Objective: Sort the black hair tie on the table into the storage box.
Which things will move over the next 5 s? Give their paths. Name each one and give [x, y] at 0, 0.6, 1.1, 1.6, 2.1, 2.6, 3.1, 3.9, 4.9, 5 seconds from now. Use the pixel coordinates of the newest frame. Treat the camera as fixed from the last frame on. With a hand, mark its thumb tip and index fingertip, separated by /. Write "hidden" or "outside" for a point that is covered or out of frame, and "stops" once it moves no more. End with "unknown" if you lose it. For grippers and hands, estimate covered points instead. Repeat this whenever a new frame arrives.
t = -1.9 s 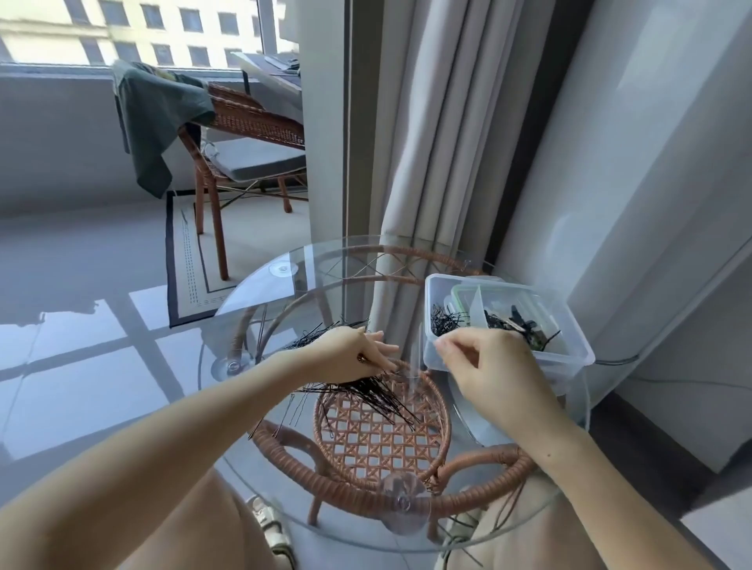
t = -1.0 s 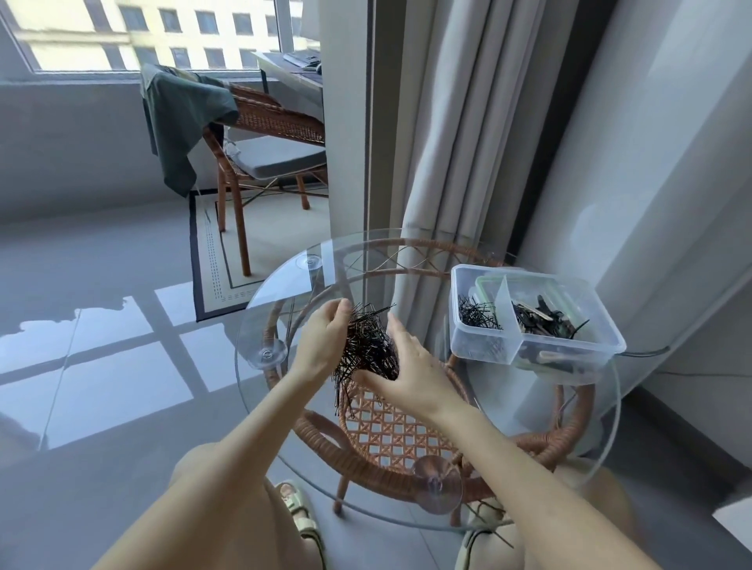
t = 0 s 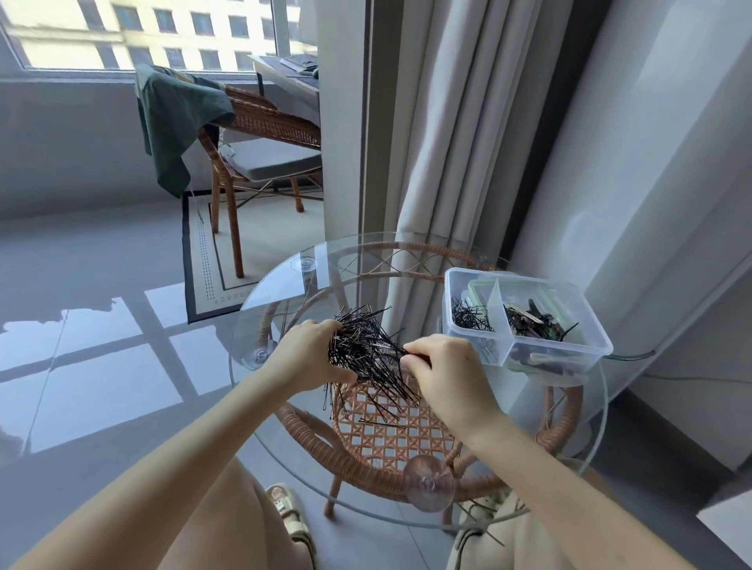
pile of black hairpins: [367, 355] [367, 354] [363, 351] [363, 346] [398, 383] [398, 383] [376, 354] [367, 367] [371, 371] [373, 372]
left hand: [359, 372]/[342, 316] [347, 349]/[338, 325] [333, 332]/[329, 326] [368, 287]/[363, 282] [465, 282]/[470, 291] [442, 275]/[436, 278] [369, 333]/[356, 314] [368, 317]/[387, 340] [345, 374]/[327, 379] [332, 370]/[324, 378]
right hand: [403, 349]/[400, 338] [463, 301]/[482, 315] [473, 285]/[492, 310] [516, 284]/[515, 303] [542, 298]/[541, 315] [484, 397]/[483, 373] [389, 381]/[403, 382] [389, 346]/[380, 332] [401, 376]/[408, 385] [409, 372]/[415, 385]

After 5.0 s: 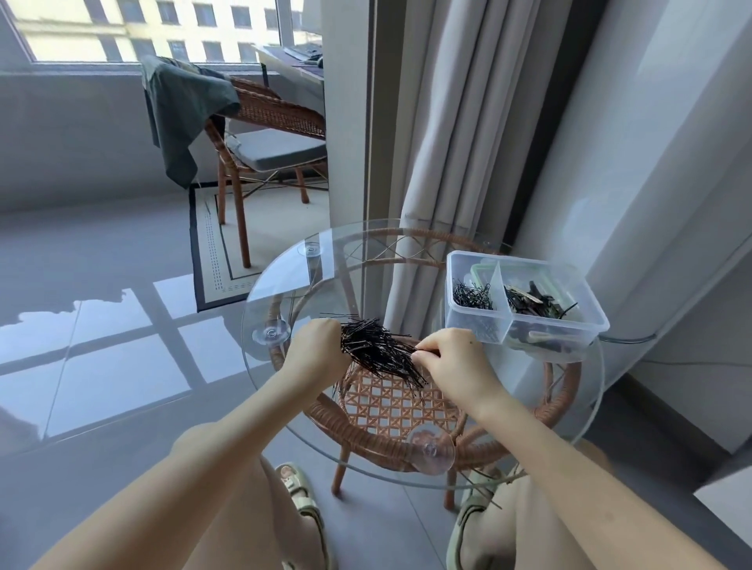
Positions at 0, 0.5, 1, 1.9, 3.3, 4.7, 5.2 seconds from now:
left hand: [339, 347]/[331, 352] [322, 339]/[324, 341] [375, 270]/[376, 271] [426, 266]/[427, 266] [345, 325]/[345, 328] [469, 245]/[471, 248] [331, 368]/[311, 367]
right hand: [412, 348]/[418, 361] [487, 279]/[495, 296] [501, 249]/[521, 267] [481, 304]/[484, 301] [457, 297]/[454, 301] [529, 257]/[523, 283] [405, 406]/[431, 413]

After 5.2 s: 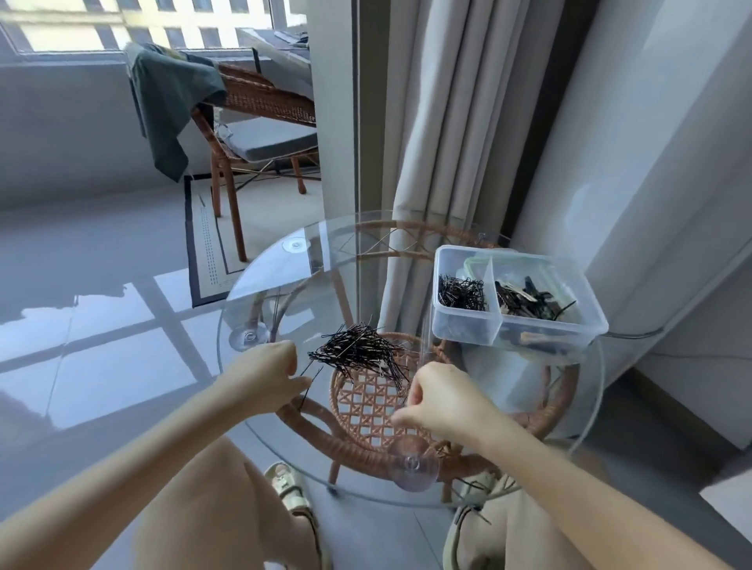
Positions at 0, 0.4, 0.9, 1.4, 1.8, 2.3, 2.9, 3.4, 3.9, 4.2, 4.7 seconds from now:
left hand: [310, 374]/[291, 373] [333, 345]/[320, 346] [352, 372]/[345, 334] [349, 357]/[345, 334] [342, 345]/[330, 345] [341, 338]/[332, 343] [356, 289]/[341, 297] [460, 250]/[458, 256] [442, 268]/[427, 272] [326, 354]/[297, 341] [347, 364]/[344, 329]
right hand: [388, 415]/[416, 423] [355, 366]/[380, 352] [355, 359]/[366, 344] [386, 334]/[396, 340] [461, 267]/[478, 279] [447, 276]/[454, 281] [495, 239]/[492, 258] [533, 251]/[541, 274] [470, 329]/[477, 331] [410, 398]/[434, 377] [387, 303]/[384, 316]

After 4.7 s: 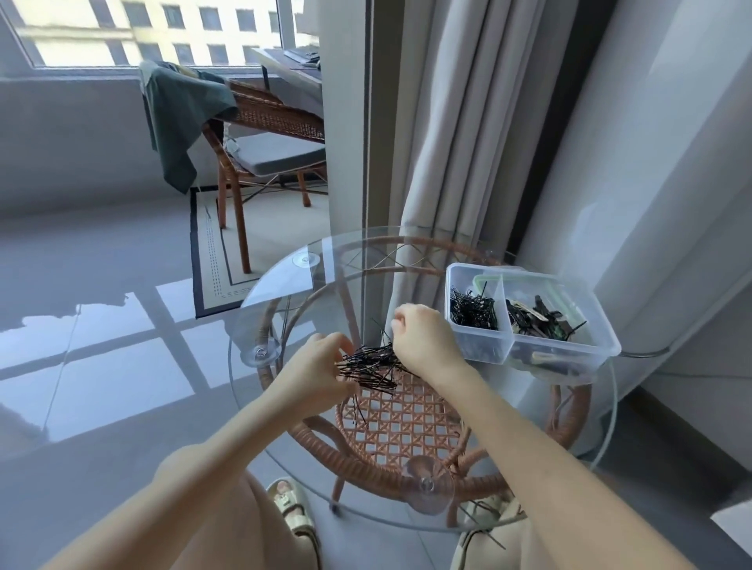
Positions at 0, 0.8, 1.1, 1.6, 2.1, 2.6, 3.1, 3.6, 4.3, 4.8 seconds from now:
pile of black hairpins: [371, 367] [372, 379] [359, 375] [374, 378] [397, 373] [370, 366] [351, 349] [393, 364] stops
left hand: [359, 381]/[356, 345] [362, 397]/[368, 344] [362, 396]/[368, 352] [367, 384]/[374, 349] [368, 368]/[381, 360] [363, 330]/[365, 330] [355, 318]/[355, 319] [349, 291]/[348, 294] [464, 275]/[466, 287] [397, 270]/[388, 288]
right hand: [399, 319]/[396, 333] [367, 402]/[390, 361] [381, 375]/[385, 372] [452, 334]/[447, 336] [454, 289]/[473, 298] [409, 413]/[396, 346] [391, 364]/[383, 364] [432, 331]/[426, 338] [546, 273]/[547, 299] [489, 338]/[473, 325]

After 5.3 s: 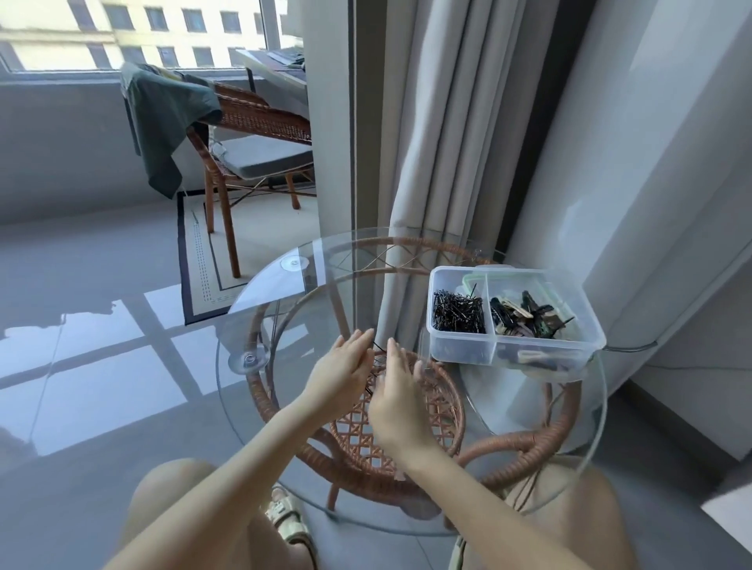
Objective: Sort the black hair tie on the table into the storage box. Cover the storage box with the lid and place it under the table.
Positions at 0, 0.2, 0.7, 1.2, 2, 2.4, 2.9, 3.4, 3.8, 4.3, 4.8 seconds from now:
pile of black hairpins: [375, 367] [367, 383] [367, 384] [358, 375] [446, 312] [460, 313] stops
clear plastic divided storage box: [513, 319] [513, 319] [513, 319] [513, 319] [513, 319] [513, 319] [513, 319] [513, 319] [513, 319] [513, 319] [427, 351]
left hand: [372, 345]/[373, 323] [362, 351]/[366, 329] [361, 405]/[375, 348] [351, 389]/[364, 350] [346, 372]/[343, 378] [435, 290]/[428, 305] [402, 397]/[405, 389] [431, 314]/[426, 323] [411, 332]/[403, 341] [382, 361]/[378, 371] [418, 328]/[414, 331]
right hand: [387, 371]/[393, 331] [387, 353]/[386, 322] [382, 397]/[410, 370] [370, 380]/[380, 377] [453, 304]/[466, 316] [475, 271]/[482, 297] [500, 324]/[497, 338] [517, 339]/[515, 344] [518, 339]/[513, 345] [519, 368]/[533, 360] [430, 404]/[446, 401]

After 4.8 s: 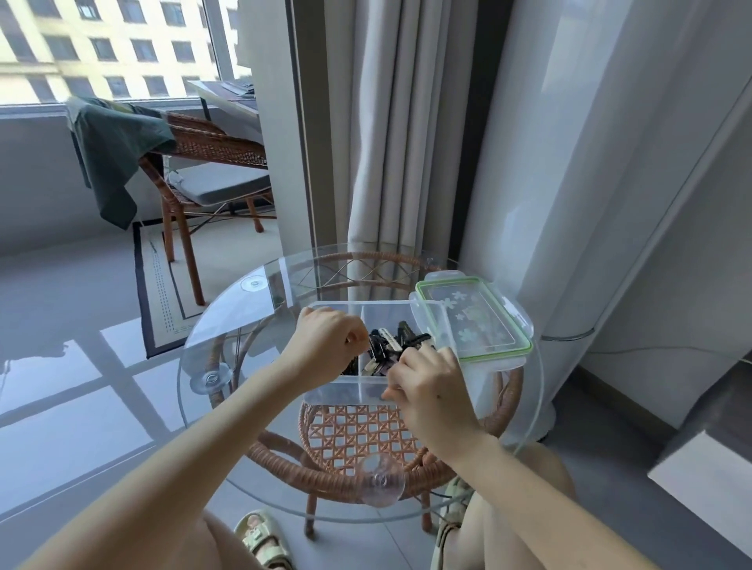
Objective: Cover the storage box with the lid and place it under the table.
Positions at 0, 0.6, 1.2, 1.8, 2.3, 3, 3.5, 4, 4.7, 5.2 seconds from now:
clear plastic divided storage box: [378, 351] [369, 353] [369, 353] [369, 353] [369, 353] [369, 353] [369, 353] [367, 350] [354, 381] [353, 383]
green-rimmed lid with flower print: [472, 319] [474, 317] [473, 254] [374, 332] [371, 337] [370, 340] [368, 338] [369, 341] [354, 369] [355, 371]
left hand: [369, 331]/[367, 335] [363, 336]/[345, 316] [333, 302]/[324, 292] [300, 326]/[296, 338] [302, 326]/[295, 337] [303, 324]/[292, 333] [296, 316]/[280, 355] [303, 319]/[292, 360] [319, 357]/[275, 406] [312, 350]/[301, 412]
right hand: [386, 401]/[400, 396] [460, 375]/[475, 366] [564, 207]/[555, 222] [424, 281]/[425, 303] [426, 288]/[438, 303] [430, 293]/[438, 310] [429, 320]/[457, 360] [429, 321]/[435, 362] [389, 352]/[430, 388] [388, 352]/[413, 402]

